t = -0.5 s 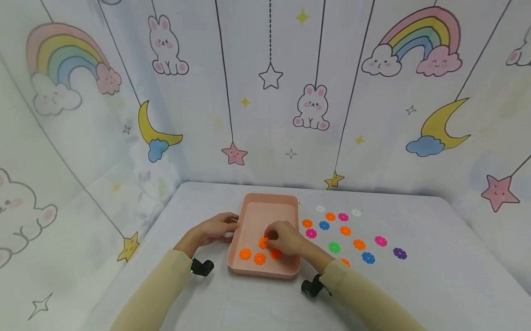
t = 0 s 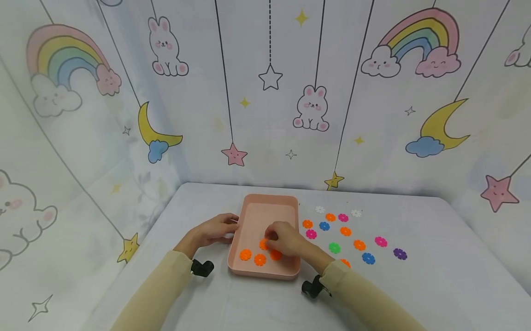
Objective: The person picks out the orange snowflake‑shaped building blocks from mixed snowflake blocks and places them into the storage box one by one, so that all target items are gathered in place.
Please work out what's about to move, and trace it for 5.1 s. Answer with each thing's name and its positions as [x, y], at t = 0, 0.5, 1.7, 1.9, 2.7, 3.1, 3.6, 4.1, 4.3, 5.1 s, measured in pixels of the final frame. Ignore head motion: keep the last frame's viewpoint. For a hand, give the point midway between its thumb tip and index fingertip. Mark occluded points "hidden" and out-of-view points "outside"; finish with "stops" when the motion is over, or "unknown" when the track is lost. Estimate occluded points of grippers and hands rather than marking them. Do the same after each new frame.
orange snowflake block: [359, 246] [359, 246] [359, 246] [359, 246] [360, 245] [360, 244] [350, 238] [319, 232] [306, 232] [277, 237]
right hand: [266, 242] [277, 236] [359, 236] [362, 241] [363, 245] [363, 244] [351, 236] [321, 231] [309, 231] [279, 234]

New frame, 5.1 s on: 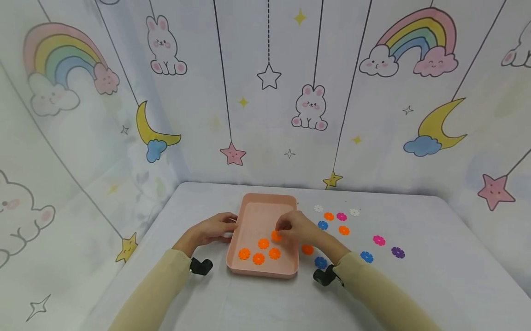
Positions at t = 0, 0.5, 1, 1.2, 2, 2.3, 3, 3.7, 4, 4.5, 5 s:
orange snowflake block: [344, 230] [344, 230] [344, 230] [344, 230] [344, 230] [344, 230] [344, 230] [345, 230] [344, 230] [314, 226] [280, 227]
right hand: [278, 234] [277, 238] [277, 239] [278, 238] [313, 223] [334, 221] [348, 230] [349, 231] [348, 229] [319, 225] [284, 226]

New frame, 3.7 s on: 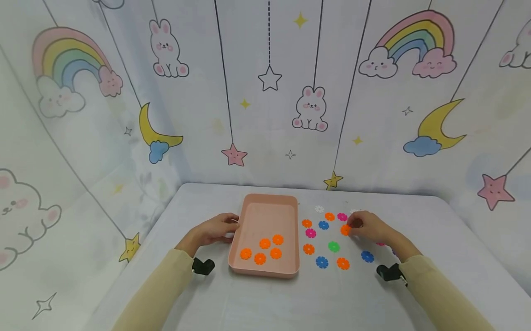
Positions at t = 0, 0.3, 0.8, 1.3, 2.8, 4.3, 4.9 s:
orange snowflake block: [346, 230] [345, 230] [314, 226] [281, 227] [253, 235] stops
right hand: [349, 231] [348, 229] [320, 225] [285, 226] [258, 232] [334, 212] [333, 217]

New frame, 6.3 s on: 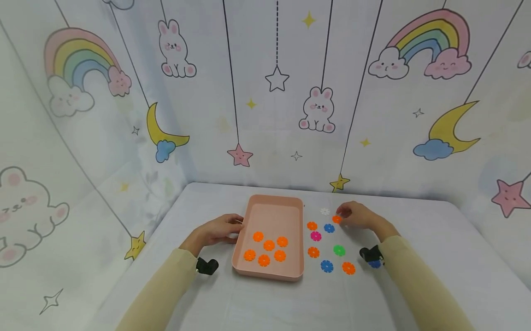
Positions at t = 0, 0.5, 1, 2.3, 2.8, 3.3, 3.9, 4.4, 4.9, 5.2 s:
orange snowflake block: [337, 219] [337, 219] [336, 218] [307, 209] [277, 218] [272, 230] stops
right hand: [341, 220] [339, 220] [340, 221] [311, 209] [281, 218] [276, 229] [276, 229] [291, 222] [329, 227] [346, 241]

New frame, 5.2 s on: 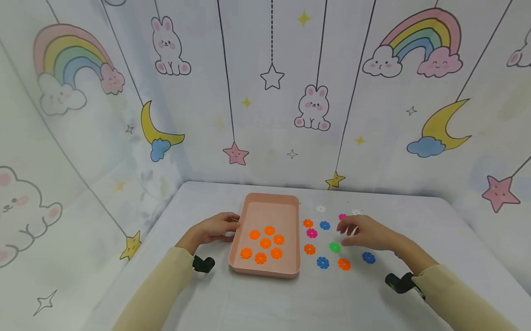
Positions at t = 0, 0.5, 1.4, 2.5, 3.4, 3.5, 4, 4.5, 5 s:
orange snowflake block: [344, 264] [344, 263] [332, 250] [283, 225] stops
right hand: [341, 238] [347, 263] [335, 249] [285, 223] [282, 226] [282, 227] [282, 227] [284, 222] [308, 216]

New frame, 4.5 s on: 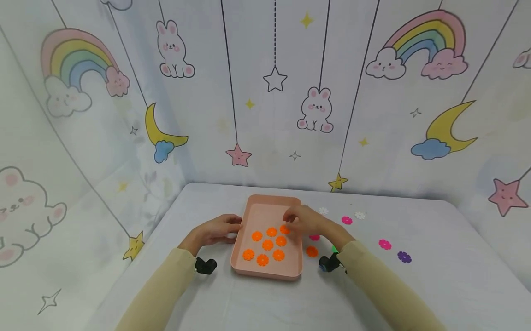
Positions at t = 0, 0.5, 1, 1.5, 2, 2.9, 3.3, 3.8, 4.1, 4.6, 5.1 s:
orange snowflake block: [310, 225] [310, 225] [310, 225] [310, 225] [312, 223] [300, 212] [274, 213] [263, 222] stops
right hand: [286, 224] [310, 218] [317, 220] [313, 225] [314, 224] [304, 212] [277, 213] [266, 220] [265, 223] [266, 221] [282, 213]

